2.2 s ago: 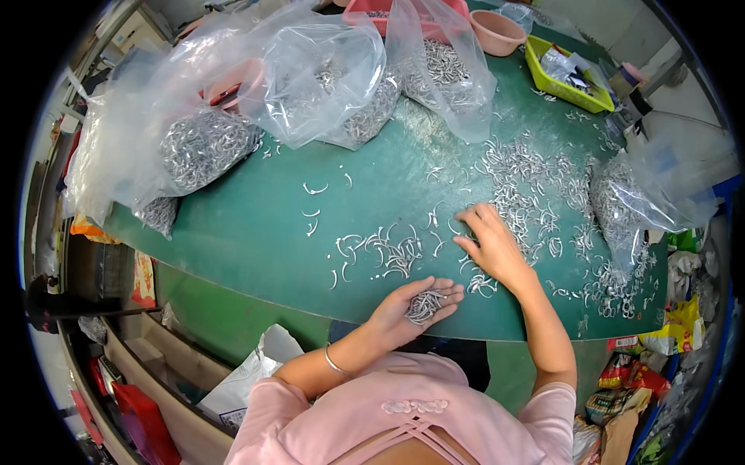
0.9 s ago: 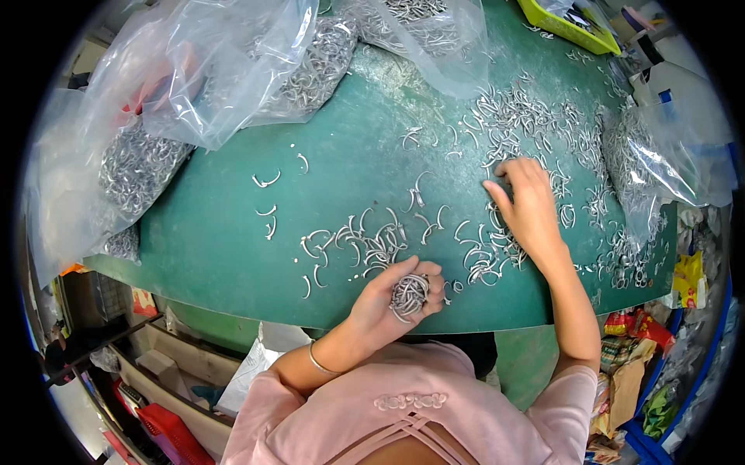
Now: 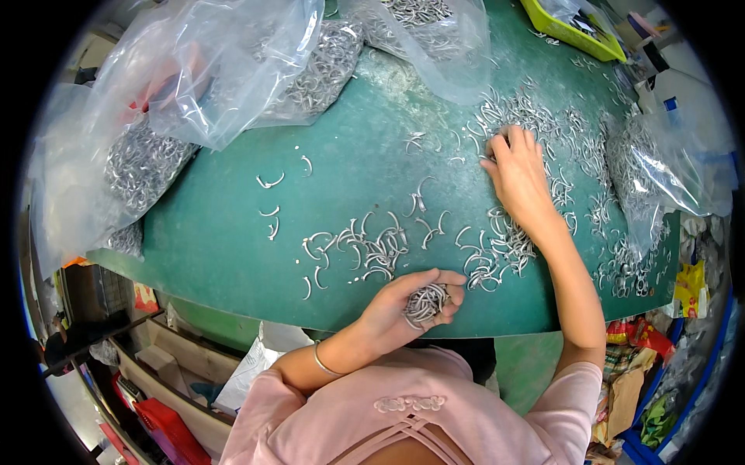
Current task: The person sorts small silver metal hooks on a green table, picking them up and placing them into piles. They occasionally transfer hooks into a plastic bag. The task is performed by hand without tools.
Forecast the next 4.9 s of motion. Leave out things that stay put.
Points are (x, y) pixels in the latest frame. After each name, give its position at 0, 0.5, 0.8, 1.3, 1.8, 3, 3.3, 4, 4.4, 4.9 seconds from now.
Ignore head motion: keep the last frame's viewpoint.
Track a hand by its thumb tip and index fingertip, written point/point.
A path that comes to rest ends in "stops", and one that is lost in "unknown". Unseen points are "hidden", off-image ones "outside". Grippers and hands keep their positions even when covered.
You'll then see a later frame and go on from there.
bunch of silver metal hooks: (426, 305) (434, 282) (423, 270) (416, 284) (407, 285) (404, 277) (409, 293) stops
loose clump of silver metal hooks: (512, 116) (512, 116) (512, 116) (459, 165) (403, 201) (403, 201) (403, 201) (489, 156) (512, 146) hidden
left hand: (431, 268)/(461, 279) (427, 245)/(453, 249) (421, 229)/(446, 229) (419, 241)/(430, 264) (411, 246)/(425, 262) (394, 236)/(421, 234) (413, 255)/(429, 281) (423, 266)/(442, 291) (420, 264)/(440, 286) (419, 261)/(439, 281)
right hand: (488, 163)/(493, 151) (481, 154)/(490, 150) (469, 211)/(472, 198) (465, 191)/(461, 167) (490, 153)/(488, 132) (456, 234)/(447, 189) (479, 259)/(465, 216) (505, 131)/(485, 126) (535, 125)/(528, 107) (480, 146)/(479, 129)

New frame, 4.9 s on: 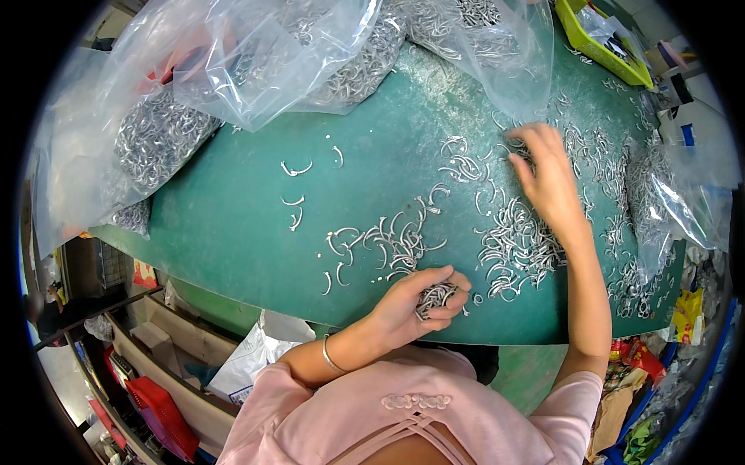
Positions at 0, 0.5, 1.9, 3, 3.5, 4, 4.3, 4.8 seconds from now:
bunch of silver metal hooks: (434, 300) (431, 281) (431, 282) (428, 292) (421, 304) (426, 310) (428, 311) (422, 309)
left hand: (444, 266)/(462, 287) (429, 237)/(460, 239) (428, 240)/(456, 243) (430, 257)/(462, 260) (429, 266)/(447, 294) (439, 273)/(451, 309) (441, 275)/(455, 307) unknown
right hand: (513, 157)/(514, 140) (483, 237)/(481, 214) (467, 222)/(469, 205) (477, 223)/(475, 213) (464, 279)/(448, 249) (520, 240)/(525, 224) (490, 200)/(497, 195) (485, 190)/(490, 183)

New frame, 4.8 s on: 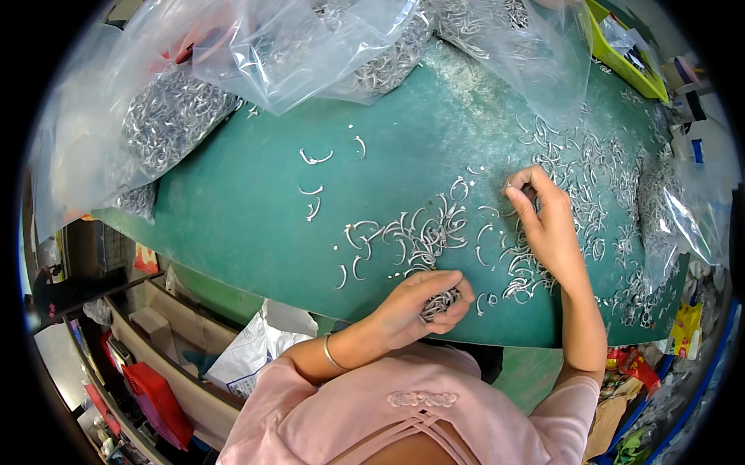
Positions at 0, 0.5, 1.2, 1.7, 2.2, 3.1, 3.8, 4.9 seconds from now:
bunch of silver metal hooks: (440, 307) (435, 305) (418, 295) (381, 290) (385, 305) (415, 308) (420, 300) (426, 306)
right hand: (509, 191)/(514, 185) (493, 183)/(486, 159) (419, 213)/(391, 213) unknown

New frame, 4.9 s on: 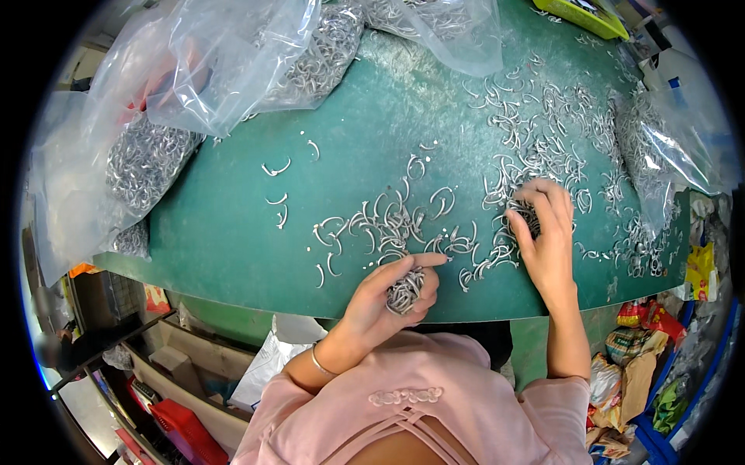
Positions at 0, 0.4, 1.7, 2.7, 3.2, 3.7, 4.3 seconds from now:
bunch of silver metal hooks: (404, 291) (411, 291) (413, 291) (394, 302) hidden hidden hidden
left hand: (402, 255)/(439, 260) (407, 255)/(446, 258) (415, 250)/(448, 253) (399, 263)/(405, 298) outside outside (402, 331)/(416, 332)
right hand: (509, 216)/(519, 195) (515, 200)/(520, 196) (478, 260)/(482, 249) (545, 209)/(542, 199) outside outside (516, 306)/(518, 300)

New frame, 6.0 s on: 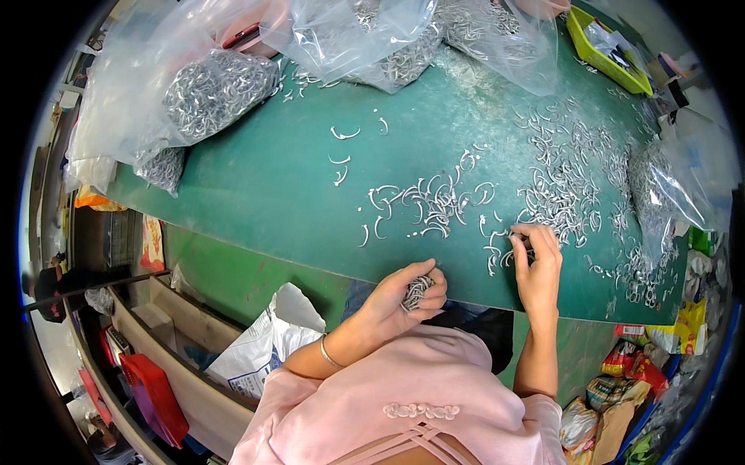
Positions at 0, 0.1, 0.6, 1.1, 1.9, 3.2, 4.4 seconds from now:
bunch of silver metal hooks: (416, 292) (416, 292) (433, 289) (435, 297) (505, 282) (517, 282) (512, 269)
left hand: (427, 259)/(435, 281) (427, 260)/(441, 279) (443, 253)/(466, 263) (454, 262)/(467, 272) (515, 252)/(533, 265) (530, 250)/(538, 269) (528, 245)/(541, 256)
right hand: (510, 241)/(514, 236) (507, 247)/(513, 239) (481, 262)/(483, 260) (478, 213)/(500, 181) (594, 236)/(597, 233) (553, 236)/(578, 210) (581, 186)/(587, 188)

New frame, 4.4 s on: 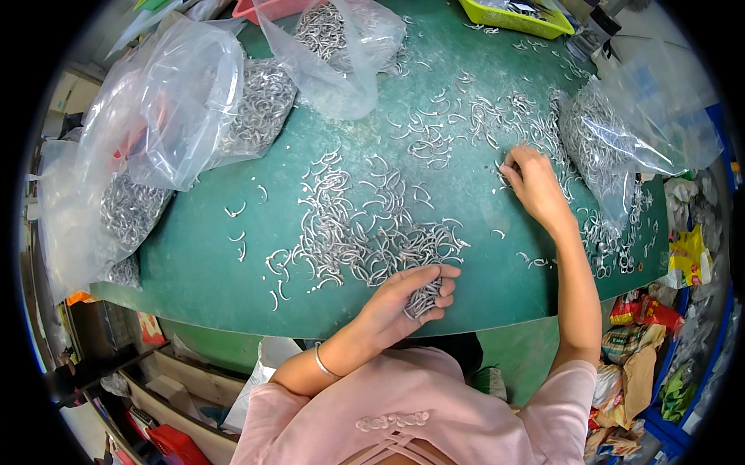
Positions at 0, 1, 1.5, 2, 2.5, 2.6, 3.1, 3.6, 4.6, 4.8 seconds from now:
bunch of silver metal hooks: (423, 298) (430, 291) (433, 299) (436, 295) (395, 288) (360, 278) (279, 249) (304, 211) hidden hidden
left hand: (434, 268)/(457, 273) (434, 255)/(459, 260) (436, 264)/(458, 273) (438, 262)/(468, 262) (388, 249)/(407, 259) (349, 243)/(370, 247) (254, 231)/(272, 208) (273, 185)/(306, 154) (325, 195)/(335, 157) (352, 261)/(363, 232)
right hand: (504, 170)/(512, 169) (489, 229)/(491, 222) (516, 240)/(519, 225) (514, 243)/(521, 241) (479, 265)/(480, 262) (470, 266)/(471, 262) (452, 267)/(451, 265) (456, 273)/(456, 271) (430, 289)/(429, 264) (406, 301)/(396, 276)

